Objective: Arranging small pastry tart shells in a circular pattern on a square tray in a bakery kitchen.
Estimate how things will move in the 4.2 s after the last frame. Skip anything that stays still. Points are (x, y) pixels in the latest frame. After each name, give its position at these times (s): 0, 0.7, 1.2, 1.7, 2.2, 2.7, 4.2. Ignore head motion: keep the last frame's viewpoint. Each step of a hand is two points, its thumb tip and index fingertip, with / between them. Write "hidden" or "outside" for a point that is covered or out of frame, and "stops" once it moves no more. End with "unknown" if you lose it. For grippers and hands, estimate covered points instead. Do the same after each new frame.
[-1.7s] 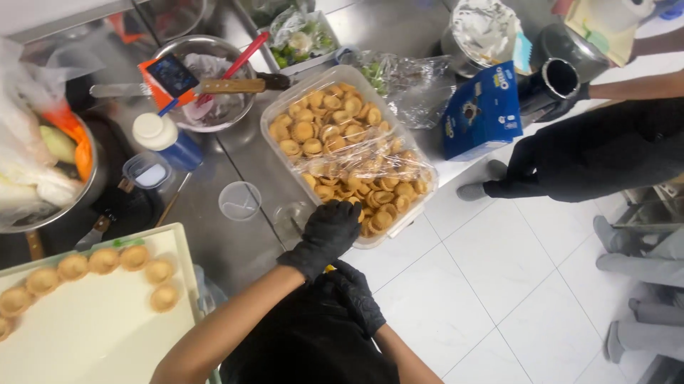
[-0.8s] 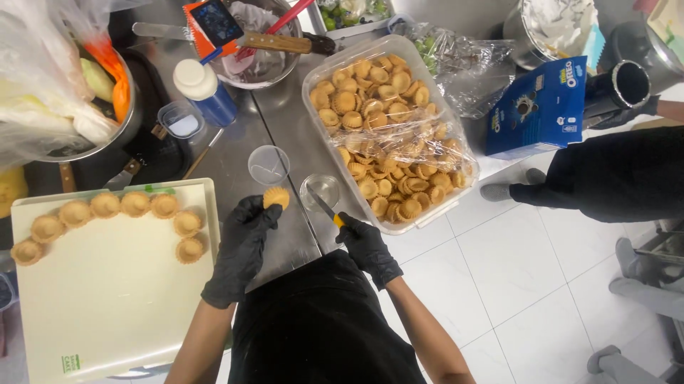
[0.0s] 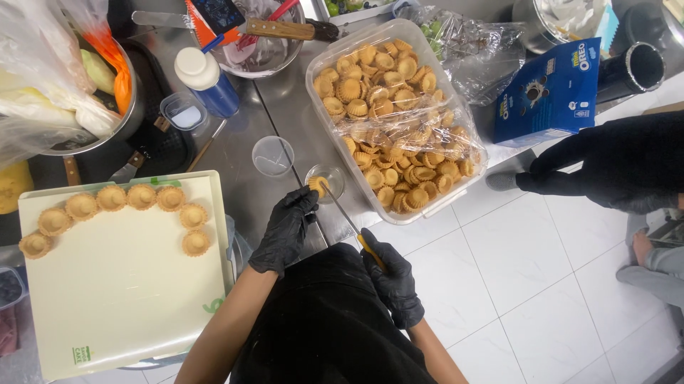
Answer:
yellow-handled knife: (355, 229) (361, 226) (351, 225) (353, 228) (358, 225) (358, 217) (347, 214)
square cream cake board: (126, 272) (126, 272) (126, 272) (126, 272) (126, 272) (118, 284) (91, 289)
small tart shell: (317, 187) (291, 230) (159, 299) (165, 284) (154, 281) (146, 256) (146, 256)
left hand: (312, 196)/(315, 192) (309, 239)/(305, 220) (207, 303)/(202, 282) (213, 293)/(205, 268) (207, 267)/(189, 243) (202, 236)/(172, 210) (306, 216)/(299, 185)
right hand: (365, 259)/(367, 240) (360, 243)/(363, 220) (355, 243)/(355, 219) (357, 244)/(354, 223) (362, 242)/(361, 220) (364, 236)/(362, 215) (358, 237)/(353, 229)

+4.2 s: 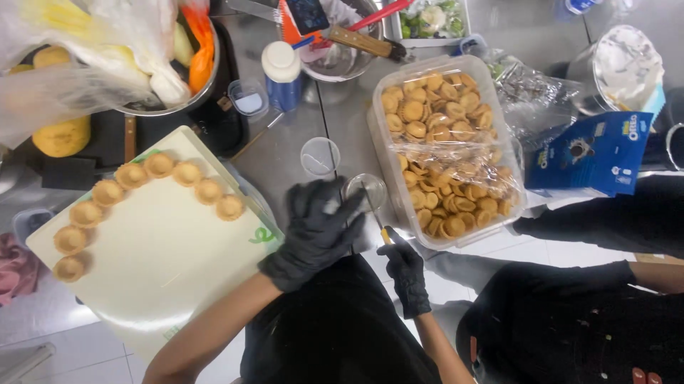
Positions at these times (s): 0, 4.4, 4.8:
yellow-handled knife: (381, 226) hidden (399, 278)

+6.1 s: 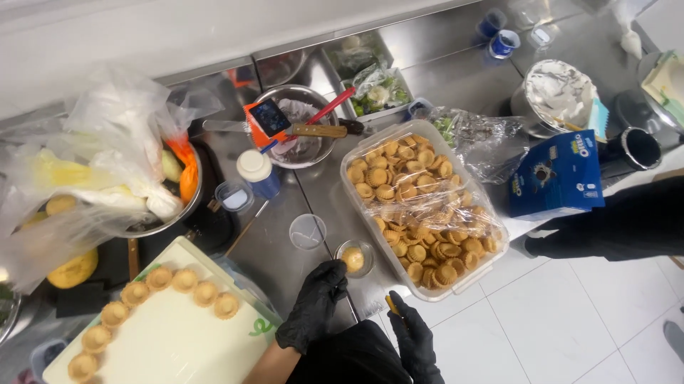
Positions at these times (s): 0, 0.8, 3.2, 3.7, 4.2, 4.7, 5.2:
yellow-handled knife: (389, 301) (360, 276) (380, 257) (381, 259) (381, 257) (380, 254) (372, 260)
square cream cake board: (171, 341) (171, 341) (171, 341) (171, 341) (171, 341) (171, 341) (178, 360)
small tart shell: (352, 259) (232, 325) (219, 318) (228, 317) stops
left hand: (338, 270)/(345, 269) (228, 347)/(227, 325) (226, 316)/(205, 301) (190, 299)/(167, 288) (184, 298)/(164, 294) (143, 319)/(108, 310) (109, 364)/(45, 377)
right hand: (392, 320)/(394, 296) (377, 299)/(377, 286) (390, 269)/(384, 254) (392, 275)/(386, 261) (393, 273)/(387, 258) (390, 273)/(387, 257) (384, 278)/(379, 263)

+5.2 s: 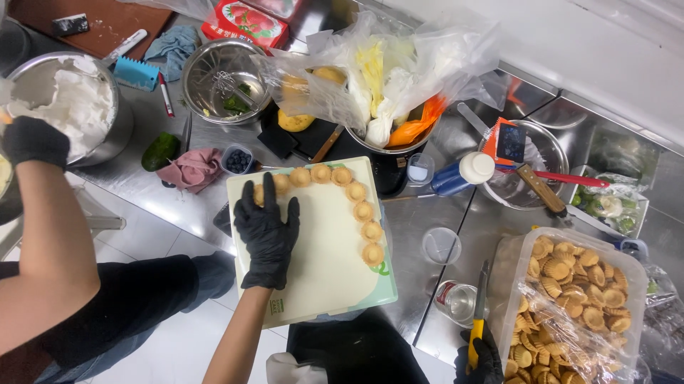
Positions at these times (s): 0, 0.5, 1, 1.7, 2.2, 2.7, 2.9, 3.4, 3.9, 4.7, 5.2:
yellow-handled knife: (479, 318) (465, 330) (448, 354) (444, 316) (476, 349) (476, 353) (484, 356) (468, 355) (464, 343) stops
square cream cake board: (310, 239) (308, 236) (301, 226) stops
small tart shell: hidden hidden hidden hidden (465, 295) (471, 303) (473, 308) (467, 321) (369, 269) (380, 269) (377, 264)
left hand: (294, 204)/(270, 177) (389, 228)/(390, 199) (524, 317)/(525, 317) (537, 380)/(550, 378) (455, 292)/(461, 287) (457, 299)/(460, 293) (462, 304)/(466, 299) (445, 328)/(459, 314) (353, 296)/(373, 279) (380, 271)/(383, 243) (375, 263)/(382, 241)
right hand: (479, 341)/(480, 325) (465, 361)/(465, 348) (443, 380)/(452, 359) (440, 352)/(451, 345) outside/(476, 368) outside outside (459, 376)/(472, 362) (457, 362)/(469, 347) (457, 369)/(470, 356) (457, 368)/(470, 354)

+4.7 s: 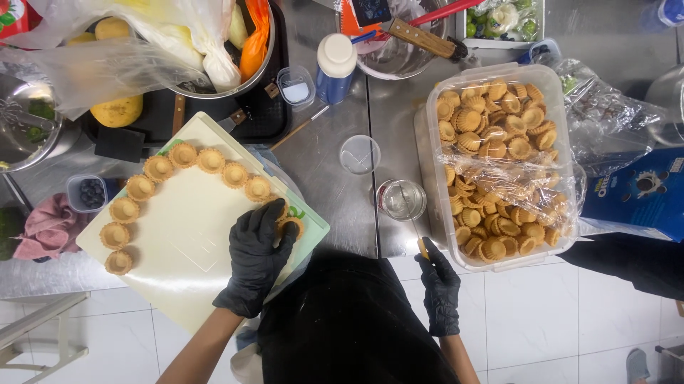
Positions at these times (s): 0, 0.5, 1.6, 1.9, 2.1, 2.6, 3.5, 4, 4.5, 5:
yellow-handled knife: (419, 239) (418, 238) (409, 248) (414, 244) (418, 226) (415, 234) (435, 243) (429, 245) (418, 237) (415, 241)
small tart shell: hidden hidden hidden (486, 193) (473, 168) (377, 188) (408, 199) (370, 219) (277, 244) (278, 247)
left hand: (293, 228)/(278, 201) (285, 223)/(279, 198) (487, 209)/(483, 182) (490, 201)/(483, 187) (463, 175)/(464, 165) (371, 196)/(372, 191) (397, 207)/(399, 204) (359, 236)/(365, 217) (269, 273)/(276, 256) (267, 271)/(278, 251)
right hand: (421, 262)/(428, 243) (420, 261)/(427, 242) (411, 264)/(415, 247) (415, 261)/(421, 242) (418, 247)/(426, 228) (424, 250)/(416, 237) (434, 269)/(447, 257) (427, 264)/(434, 245) (418, 259)/(426, 238) (416, 262)/(423, 241)

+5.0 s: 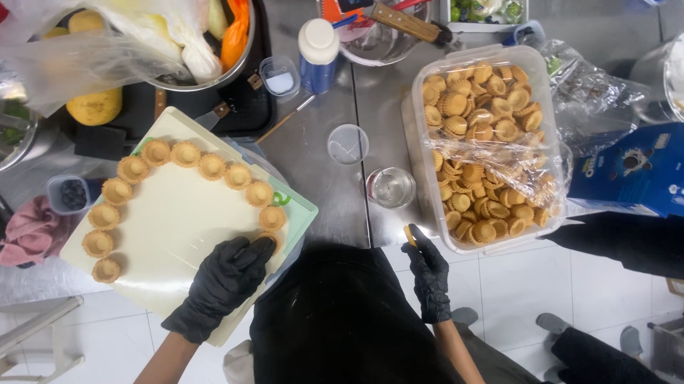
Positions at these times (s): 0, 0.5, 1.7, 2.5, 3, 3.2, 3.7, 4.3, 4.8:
yellow-handled knife: (407, 230) (403, 237) (404, 228) (415, 225) (413, 223) (416, 224) (434, 235) (416, 233) (415, 237)
small tart shell: hidden hidden (354, 172) (388, 185) (391, 182) (391, 180) (388, 198) (254, 274) (257, 271)
left hand: (259, 266)/(268, 245) (390, 267)/(418, 248) (341, 175)/(344, 173) (378, 191)/(382, 185) (379, 189)/(379, 184) (378, 187)/(379, 181) (366, 210)/(368, 197) (249, 295)/(248, 278) (248, 291)/(257, 274)
right hand: (408, 251)/(415, 230) (407, 258)/(412, 237) (417, 247)/(402, 237) (419, 268)/(427, 261) (419, 264)/(431, 249) (420, 265)/(434, 251) (430, 257)/(442, 238) (418, 259)/(424, 234) (420, 258)/(425, 236)

